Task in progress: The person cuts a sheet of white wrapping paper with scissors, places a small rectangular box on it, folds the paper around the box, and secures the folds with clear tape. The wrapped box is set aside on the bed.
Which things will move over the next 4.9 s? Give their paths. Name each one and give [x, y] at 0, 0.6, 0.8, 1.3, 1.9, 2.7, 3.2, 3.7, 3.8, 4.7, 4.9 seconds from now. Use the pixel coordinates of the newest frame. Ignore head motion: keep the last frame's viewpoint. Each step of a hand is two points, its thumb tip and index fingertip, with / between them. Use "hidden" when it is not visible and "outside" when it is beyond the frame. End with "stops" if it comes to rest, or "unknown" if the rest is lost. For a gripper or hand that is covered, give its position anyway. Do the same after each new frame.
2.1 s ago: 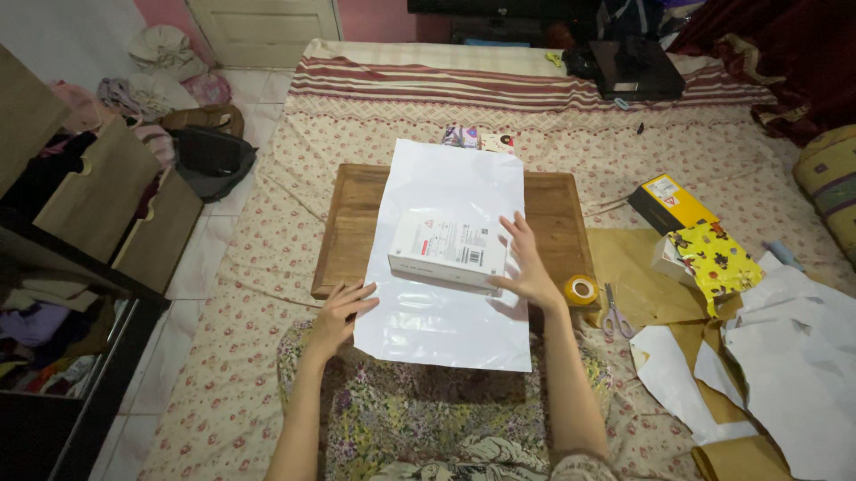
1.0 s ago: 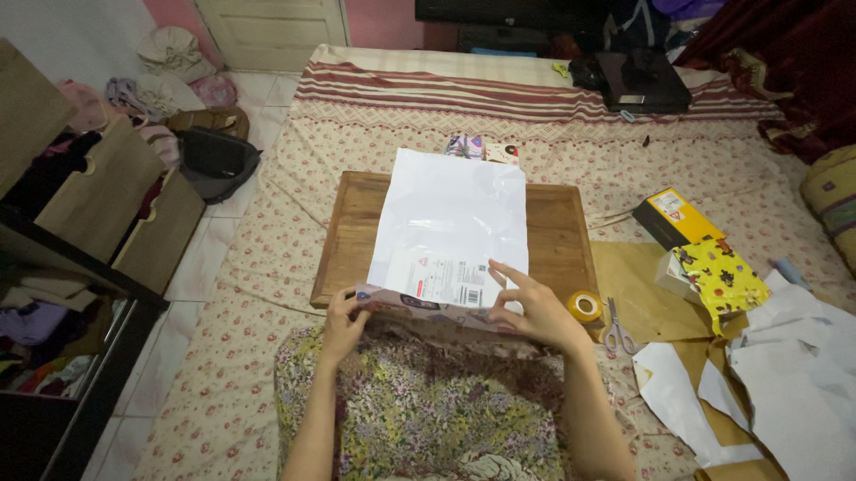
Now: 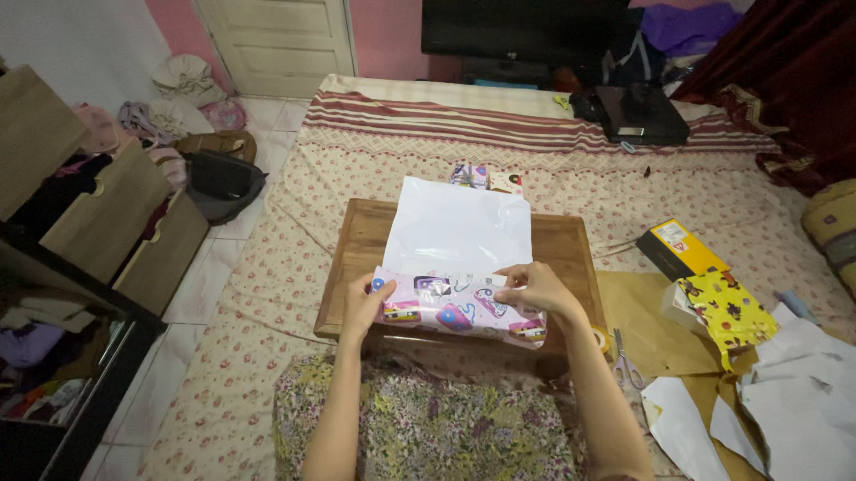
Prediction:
white rectangular box: [463, 277] [463, 277] [463, 277] hidden hidden hidden [423, 324] [414, 305] [414, 302] [421, 281] [426, 281]
pink patterned wrapping paper with white back: [459, 261] [460, 259] [459, 258] [462, 258] [460, 259] [457, 258] [473, 304] [463, 316] [464, 316] [428, 346] [427, 345]
left hand: [393, 284]/[393, 280] [482, 324]/[464, 297] [480, 328]/[461, 295] [454, 326]/[436, 290] [354, 316]/[348, 310] [461, 358]/[436, 322] [402, 325]/[394, 292] [427, 322]/[380, 277] [426, 320]/[381, 277] [400, 297]/[411, 252] [404, 291]/[422, 257]
right hand: [500, 298]/[511, 298] [502, 298]/[513, 299] [506, 295]/[514, 273] [448, 304]/[460, 269] [447, 298]/[455, 267] [439, 298]/[466, 285] [408, 295]/[437, 302] [508, 290]/[518, 270] [529, 300]/[543, 280] [452, 418]/[459, 409] [441, 422]/[451, 421]

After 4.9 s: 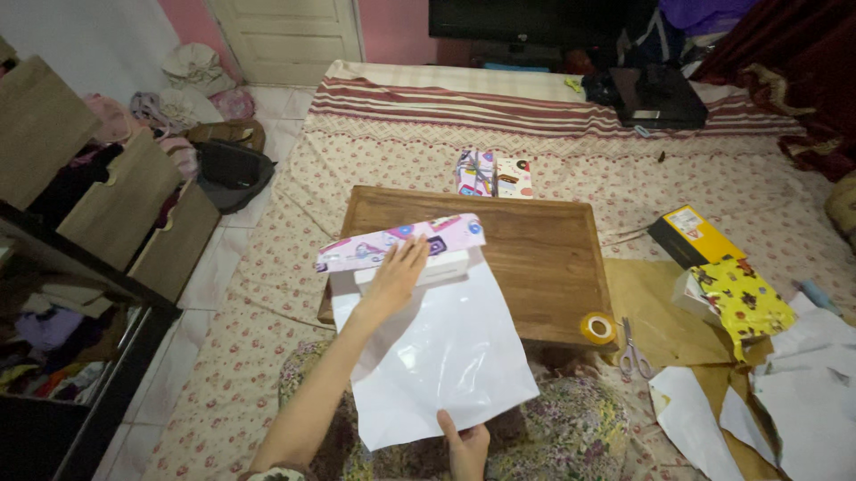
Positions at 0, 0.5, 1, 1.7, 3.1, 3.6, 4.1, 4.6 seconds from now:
white rectangular box: [428, 269] [434, 265] [436, 263] [433, 266] [454, 278] [476, 292] stops
pink patterned wrapping paper with white back: [431, 334] [430, 324] [425, 317] [424, 321] [437, 338] [458, 349] [454, 349] [459, 341]
yellowish tape roll: [598, 327] [598, 327] [598, 327] [598, 327] [598, 327] [598, 327] [598, 327] [596, 351]
left hand: [407, 280]/[425, 246] [443, 275]/[453, 243] [438, 283]/[454, 244] [443, 280]/[454, 245] [454, 286]/[459, 254] [474, 300]/[476, 267] [470, 301]/[474, 269] [481, 306]/[476, 275]
right hand: [444, 410]/[455, 410] [490, 368]/[485, 359] [483, 287]/[490, 268] [483, 284]/[487, 270] [500, 389]/[505, 374] [525, 405]/[537, 388] [525, 404]/[535, 389] [582, 358]/[596, 353]

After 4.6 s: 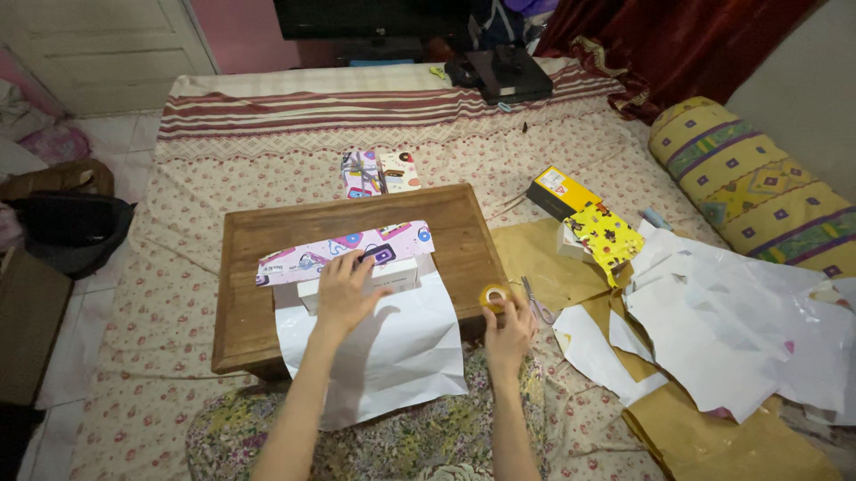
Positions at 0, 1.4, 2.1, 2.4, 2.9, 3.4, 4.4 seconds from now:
yellowish tape roll: [495, 298] [368, 252] stops
left hand: [385, 289]/[372, 260] [360, 248]/[363, 245] [361, 251]/[362, 249] [362, 251]/[363, 245] [359, 260]/[365, 241] [364, 254]/[364, 245] [366, 253]/[361, 244]
right hand: [486, 308]/[496, 300] [378, 261]/[379, 238] [368, 267]/[376, 235] [370, 275]/[372, 243] [382, 265]/[384, 243] stops

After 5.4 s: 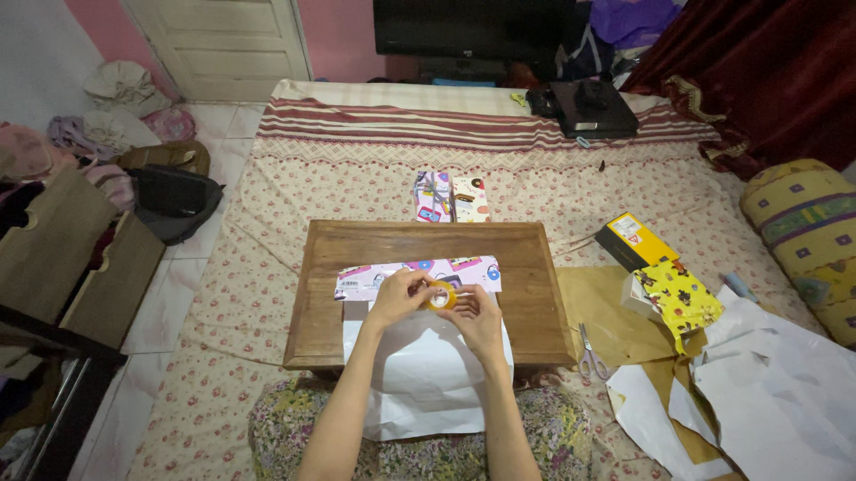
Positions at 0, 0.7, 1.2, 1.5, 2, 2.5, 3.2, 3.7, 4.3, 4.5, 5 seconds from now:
yellowish tape roll: [440, 297] [439, 297] [441, 296] [440, 295] [440, 304] [436, 304] [435, 307] [438, 304] [431, 311] [429, 303] [426, 318]
left hand: [438, 293]/[433, 286] [435, 290]/[432, 288] [434, 291]/[433, 287] [437, 291]/[434, 288] [430, 292]/[439, 288] [434, 302]/[433, 296] [431, 297]/[434, 292] [432, 298]/[434, 296] [429, 299]/[424, 295] [427, 294]/[423, 293] [424, 281]/[421, 282]
right hand: [440, 312]/[453, 293] [437, 313]/[452, 283] [438, 310]/[451, 307] [434, 311]/[460, 283] [432, 317]/[468, 275] [425, 317]/[454, 272] [423, 321]/[447, 273] [425, 318]/[449, 271] [417, 325]/[435, 277] [418, 315]/[441, 275] [420, 328]/[431, 315]

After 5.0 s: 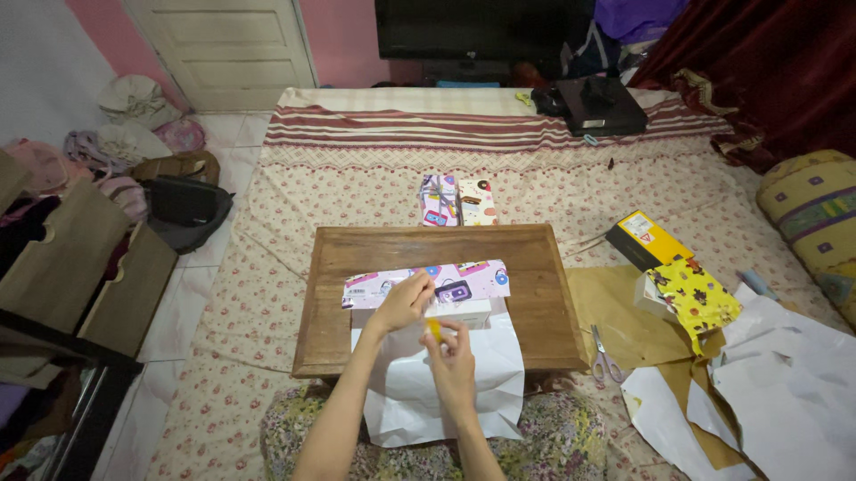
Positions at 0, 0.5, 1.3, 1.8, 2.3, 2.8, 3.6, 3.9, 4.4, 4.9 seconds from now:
white rectangular box: [452, 311] [452, 311] [452, 311] [452, 311] [452, 311] [444, 319] [432, 316] [425, 319] stops
left hand: [432, 290]/[428, 291] [431, 293]/[429, 291] [424, 323]/[436, 300] [435, 330]/[424, 299] [391, 344]/[365, 322] [389, 335]/[373, 319] [389, 334]/[370, 317] [400, 338]/[373, 316] [452, 337]/[430, 324] [442, 336]/[437, 329]
right hand: [428, 339]/[439, 325] [429, 337]/[442, 322] [431, 334]/[443, 320] [436, 343]/[451, 323] [511, 324]/[517, 307] [486, 329]/[488, 315] [487, 327]/[495, 308] [471, 320]/[466, 292] [452, 323]/[433, 298] [451, 322]/[432, 302]

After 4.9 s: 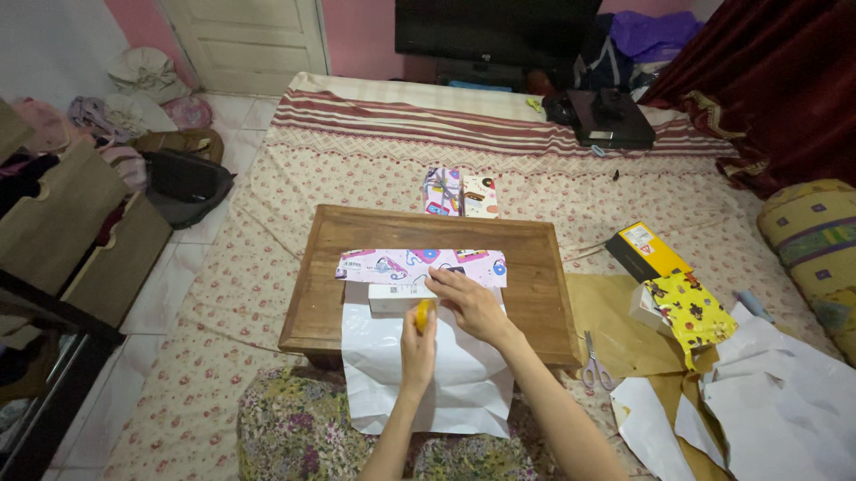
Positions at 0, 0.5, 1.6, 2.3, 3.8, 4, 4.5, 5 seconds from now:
yellowish tape roll: [423, 314] [427, 321] [423, 319] [427, 332] [424, 325] [425, 322] [352, 327] hidden
scissors with pale purple handles: [593, 363] [593, 363] [593, 363] [596, 375] [460, 306] [458, 305] [531, 292] [549, 295]
left hand: [435, 317]/[430, 310] [443, 325]/[435, 309] [426, 321]/[418, 308] [424, 328]/[416, 312] [429, 325]/[430, 309] [429, 326]/[430, 311] [366, 332]/[358, 314] [321, 297]/[310, 281]
right hand: [445, 303]/[428, 280] [446, 302]/[432, 276] [542, 310]/[574, 284] [589, 385]/[610, 388] [482, 325]/[485, 304] [481, 320]/[481, 303] [527, 323]/[550, 304] [548, 315]/[560, 305]

